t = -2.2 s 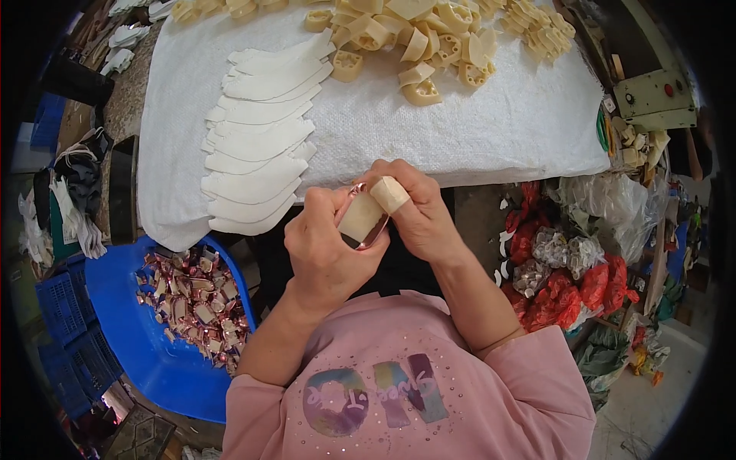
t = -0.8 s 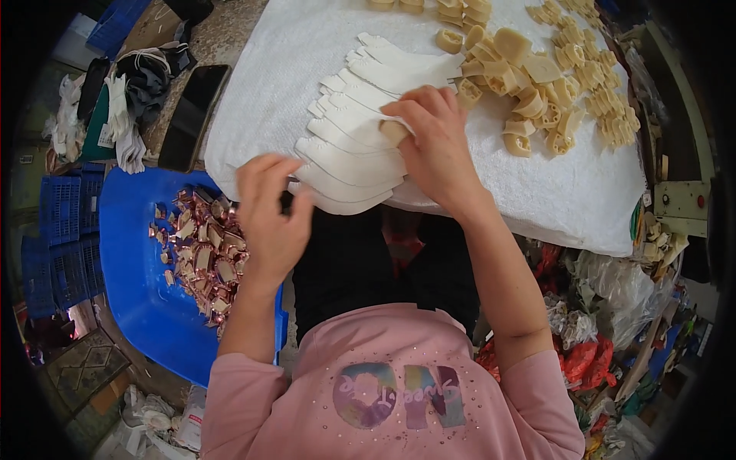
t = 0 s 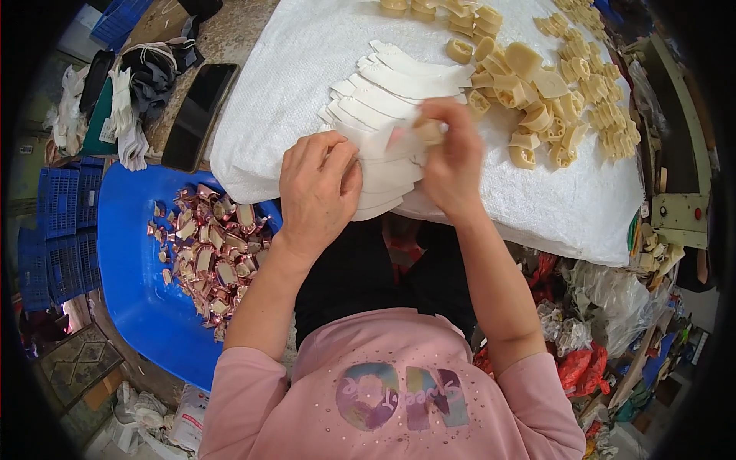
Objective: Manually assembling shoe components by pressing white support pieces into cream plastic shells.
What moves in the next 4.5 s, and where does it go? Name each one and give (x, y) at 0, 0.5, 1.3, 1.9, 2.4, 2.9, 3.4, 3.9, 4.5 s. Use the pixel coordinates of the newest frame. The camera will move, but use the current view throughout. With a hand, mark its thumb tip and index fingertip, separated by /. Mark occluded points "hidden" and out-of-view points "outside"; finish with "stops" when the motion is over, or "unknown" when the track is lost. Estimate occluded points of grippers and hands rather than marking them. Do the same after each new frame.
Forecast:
curved white strip with pink foil face: (389, 140) (443, 216) (431, 204) (421, 195) (433, 204) (433, 222) (426, 223) (428, 226) (439, 231)
cream plastic heel shell: (522, 156) (522, 156) (520, 182) (499, 183) (493, 246) (469, 250) (460, 231) (445, 226) (452, 236)
cream plastic heel shell: (524, 139) (524, 139) (529, 170) (514, 153) (519, 154) stops
left hand: (349, 167)/(352, 151) (450, 233)/(461, 208) (420, 197)/(437, 200) (398, 187)/(424, 188) (411, 199)/(434, 189) (427, 227)/(453, 213) (431, 231)/(438, 212) (426, 223)/(428, 217) (433, 236)/(440, 216)
right hand: (422, 140)/(416, 120) (474, 216)/(487, 194) (529, 193)/(529, 181) (502, 197)/(503, 167) (481, 251)/(514, 235) (464, 244)/(492, 238) (458, 233)/(486, 225) (459, 248)/(460, 246) (452, 247)/(457, 236)

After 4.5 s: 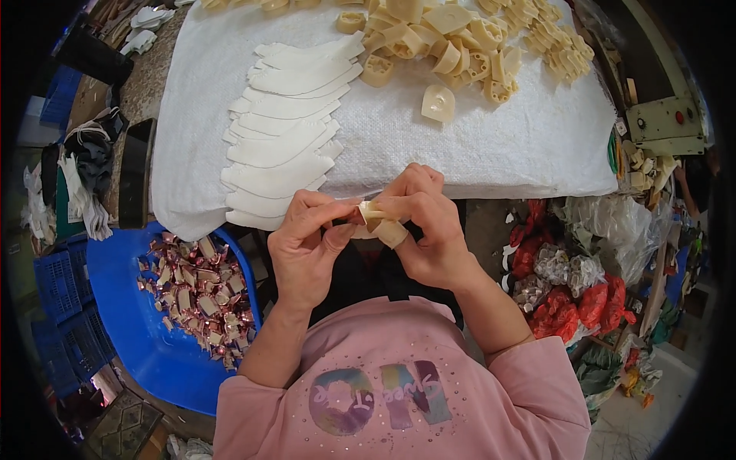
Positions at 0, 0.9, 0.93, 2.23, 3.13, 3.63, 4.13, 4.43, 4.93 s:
curved white strip with pink foil face: (359, 215) (347, 186) (345, 182) (389, 246) (380, 218) (395, 217) (368, 224) (365, 217) (385, 242)
cream plastic heel shell: (374, 216) (332, 202) (326, 202) (396, 245) (387, 218) (389, 216) (389, 229) (382, 226) (397, 245)
left hand: (351, 223)/(354, 200) (332, 220)/(328, 219) (326, 218)/(320, 217) (378, 251)/(374, 255) (377, 217)/(371, 207) (384, 225)/(374, 220) (368, 223)/(382, 179) (371, 225)/(368, 170) (375, 241)/(380, 182)
right hand: (385, 226)/(379, 215) (373, 245)/(374, 226) (372, 248)/(376, 227) (400, 229)/(383, 205) (393, 215)/(391, 198) (410, 225)/(403, 194) (385, 241)/(391, 199) (381, 235)/(382, 198) (375, 223)/(370, 228)

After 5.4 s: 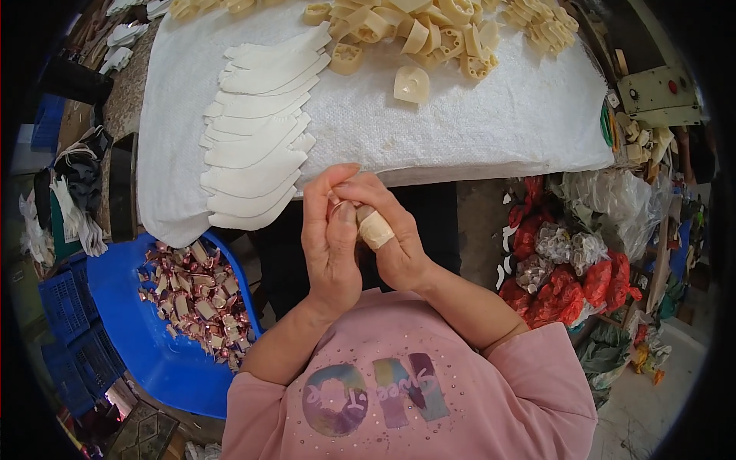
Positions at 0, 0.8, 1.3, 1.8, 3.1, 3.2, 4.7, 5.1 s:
curved white strip with pink foil face: (351, 209) (334, 200) (336, 204) (342, 207) (335, 206) (331, 209) (345, 230) (360, 228)
cream plastic heel shell: (355, 212) (347, 199) (350, 203) (353, 202) (349, 198) (344, 202) (350, 223) (361, 223)
left hand: (340, 207)/(332, 164) (274, 209)/(326, 141) (287, 200)/(331, 146) (287, 194)/(335, 158) (296, 202)/(328, 176) (306, 203)/(346, 184) (360, 229)/(346, 194) (383, 221)/(351, 200)
right hand: (359, 224)/(336, 182) (346, 226)/(339, 174) (361, 220)/(345, 177) (370, 207)/(353, 177) (367, 196)/(352, 173) (362, 199)/(346, 174) (359, 206)/(361, 203) (369, 195)/(355, 199)

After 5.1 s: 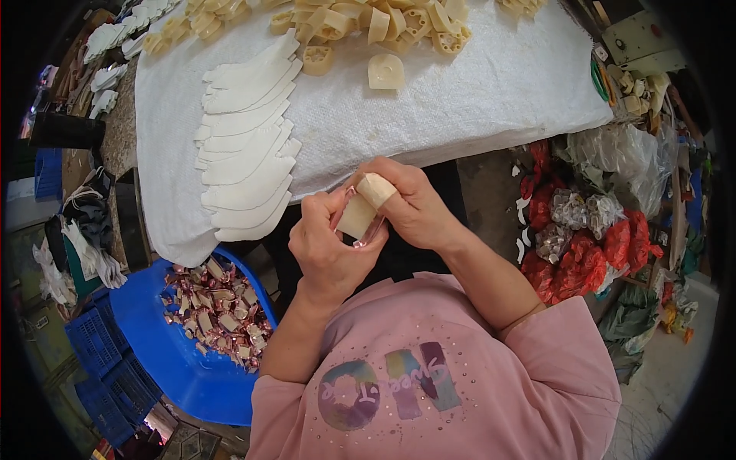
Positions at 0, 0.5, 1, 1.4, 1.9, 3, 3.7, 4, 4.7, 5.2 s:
curved white strip with pink foil face: (358, 221) (351, 210) (357, 210) (345, 197) (381, 263) (362, 290) (361, 301) (365, 295) (351, 296) (345, 282)
cream plastic heel shell: (358, 216) (348, 208) (352, 207) (353, 206) (386, 252) (363, 283) (362, 293) (365, 287) (350, 294) (347, 281)
left hand: (381, 210)/(343, 195) (371, 201)/(334, 193) (363, 202)/(339, 168) (349, 208)/(347, 174) (375, 261)/(364, 262) (358, 288)/(352, 300) (352, 291)/(346, 305) (353, 288)/(349, 302) (348, 296)/(334, 307) (348, 290)/(332, 280)
right hand: (360, 188)/(348, 194) (360, 187)/(345, 180) (364, 189)/(345, 178) (369, 201)/(350, 182) (376, 217)/(361, 229) (372, 280)/(368, 268) (380, 302)/(375, 290) (377, 297)/(377, 283) (376, 293)/(363, 299) (367, 276)/(359, 275)

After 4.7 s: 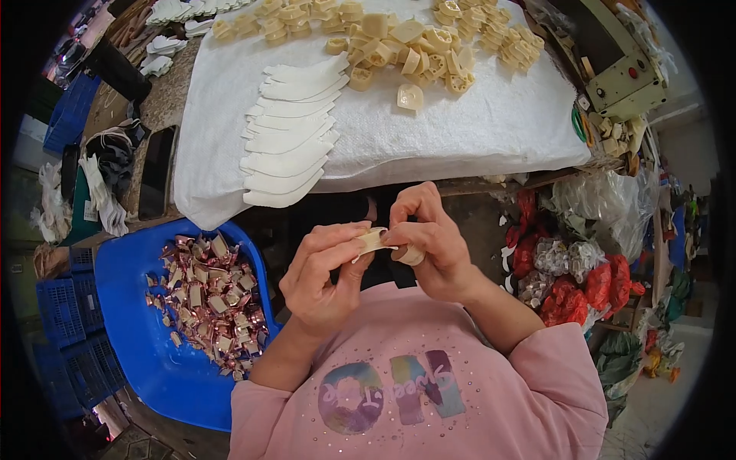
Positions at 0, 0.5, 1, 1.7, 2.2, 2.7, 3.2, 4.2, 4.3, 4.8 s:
curved white strip with pink foil face: (371, 243) (368, 228) (360, 210) (311, 216) (274, 205) (211, 204) hidden hidden hidden hidden
cream plastic heel shell: (370, 240) (370, 227) (352, 211) (311, 210) (273, 202) (209, 207) hidden hidden hidden hidden
left hand: (366, 247)/(358, 245) (371, 233)/(359, 224) (350, 220)/(341, 216) (310, 223)/(300, 217) (266, 210)/(244, 195) (214, 224)/(201, 211) (246, 261)/(236, 242) (229, 268)/(216, 247) (228, 269)/(215, 249) (219, 276)/(209, 254)
right hand: (389, 250)/(384, 238) (385, 232)/(383, 219) (384, 188)/(370, 189) (317, 211)/(311, 179) (289, 178)/(280, 172) (290, 158)/(285, 147) (399, 123)/(394, 109) (402, 146)/(401, 131) stops

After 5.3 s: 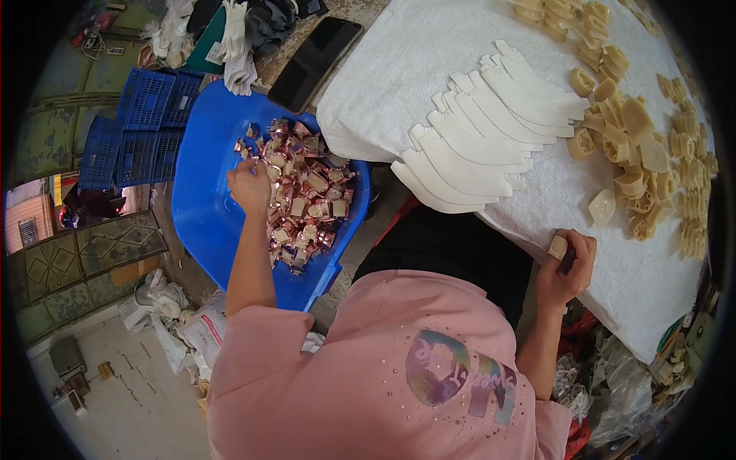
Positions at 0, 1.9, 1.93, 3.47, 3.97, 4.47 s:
left hand: (264, 162)/(257, 160) (251, 186)/(259, 192) (250, 184)/(258, 190) (260, 155)/(269, 173) (265, 160)/(271, 168) (266, 168)/(271, 174)

